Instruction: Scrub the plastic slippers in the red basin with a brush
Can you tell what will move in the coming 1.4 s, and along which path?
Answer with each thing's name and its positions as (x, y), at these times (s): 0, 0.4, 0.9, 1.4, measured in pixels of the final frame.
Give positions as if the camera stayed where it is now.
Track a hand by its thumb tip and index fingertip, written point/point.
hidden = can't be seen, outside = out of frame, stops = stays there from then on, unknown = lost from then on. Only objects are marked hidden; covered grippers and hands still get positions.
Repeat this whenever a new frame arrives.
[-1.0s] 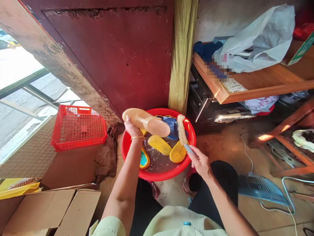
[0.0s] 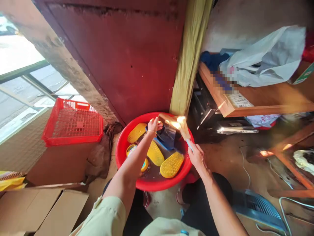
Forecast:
scrub brush with blue handle: (185, 132) (160, 155) stops
small yellow slipper with teal insole: (137, 157) (133, 165) (134, 168) (136, 165)
left hand: (157, 119)/(156, 120) (147, 156)/(145, 158) (138, 152)/(134, 150) (138, 150)/(137, 151)
right hand: (191, 150)/(189, 142) (169, 170)/(165, 163) stops

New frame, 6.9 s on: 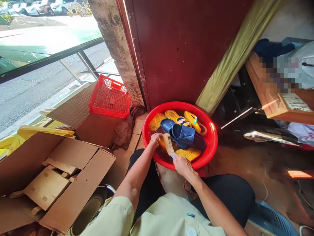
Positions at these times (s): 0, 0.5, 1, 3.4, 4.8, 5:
scrub brush with blue handle: (169, 146) (169, 141) (177, 146) (172, 128) (168, 141) (173, 147)
yellow plastic slipper: (162, 142) (163, 141) (160, 135) (164, 132) (163, 128) (163, 127)
left hand: (163, 133)/(162, 134) (163, 133)/(162, 134) (148, 126)/(150, 127) (157, 124)/(162, 125) (156, 123)/(160, 123) (157, 123)/(161, 122)
right hand: (175, 159)/(172, 157) (175, 159)/(173, 151) (186, 164)/(183, 155) (170, 148)/(179, 135) (173, 149)/(169, 142) (183, 159)/(177, 151)

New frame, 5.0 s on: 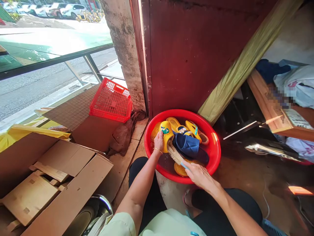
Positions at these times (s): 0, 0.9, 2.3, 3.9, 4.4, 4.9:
scrub brush with blue handle: (177, 156) (214, 143) (185, 152) (180, 149) (177, 153) (176, 145)
yellow plastic slipper: (167, 134) hidden (206, 140) stops
yellow plastic slipper: (184, 168) (184, 168) (169, 141) (164, 138) (167, 130) (174, 129)
right hand: (188, 170)/(181, 161) (213, 159)/(213, 152) (193, 170)/(189, 161) (190, 173)/(187, 160) (187, 174)/(182, 162) (178, 148)/(176, 142)

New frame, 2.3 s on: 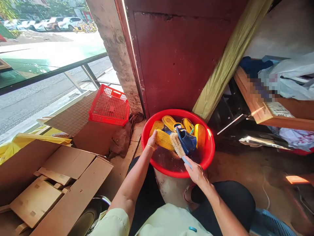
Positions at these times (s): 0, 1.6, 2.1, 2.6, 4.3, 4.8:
scrub brush with blue handle: (179, 148) (173, 146) (171, 149) (169, 142) (199, 143) (167, 152)
yellow plastic slipper: (164, 140) (159, 137) (160, 129) (166, 127) (203, 139) (203, 139)
left hand: (156, 130)/(159, 133) (158, 132)/(164, 132) (156, 129)/(164, 130) (161, 131)/(167, 132) (194, 135)/(192, 131) (156, 136)/(153, 130)
right hand: (186, 165)/(183, 156) (183, 167)/(179, 155) (181, 168)/(176, 158) (170, 144)/(170, 140) (203, 162)/(202, 153) (178, 165)/(173, 157)

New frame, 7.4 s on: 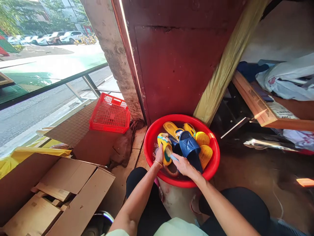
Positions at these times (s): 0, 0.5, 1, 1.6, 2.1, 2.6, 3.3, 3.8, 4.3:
scrub brush with blue handle: (171, 154) (183, 154) (176, 144) (203, 145) (200, 144) (201, 148) (202, 148) (190, 147) (179, 140)
small yellow slipper with teal insole: hidden (162, 144) (168, 145) (174, 146) (205, 152) stops
yellow and navy cartoon slipper: (173, 130) (173, 130) (173, 130) (173, 130) (173, 130) (172, 129) (171, 124) (168, 145) (172, 150)
right hand: (175, 160)/(170, 154) (193, 177)/(187, 166) (188, 162)/(184, 152) (210, 165)/(207, 155) (207, 163)/(204, 156) (205, 164)/(203, 157) (206, 163)/(205, 156) (198, 165)/(196, 156) (187, 159)/(183, 149)

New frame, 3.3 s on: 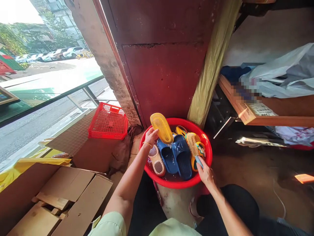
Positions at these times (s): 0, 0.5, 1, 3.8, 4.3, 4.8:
scrub brush with blue handle: (194, 149) (182, 149) (171, 143) (174, 161) (161, 146) (168, 163)
yellow and navy cartoon slipper: (161, 128) (161, 148) (161, 153) hidden (158, 153) (155, 151)
left hand: (159, 130)/(158, 129) (160, 147)/(162, 145) (163, 147)/(168, 146) unknown
right hand: (198, 164)/(198, 157) (189, 166)/(188, 157) (178, 160)/(176, 151) (185, 168)/(182, 169) (171, 161)/(169, 153) (179, 174)/(174, 169)

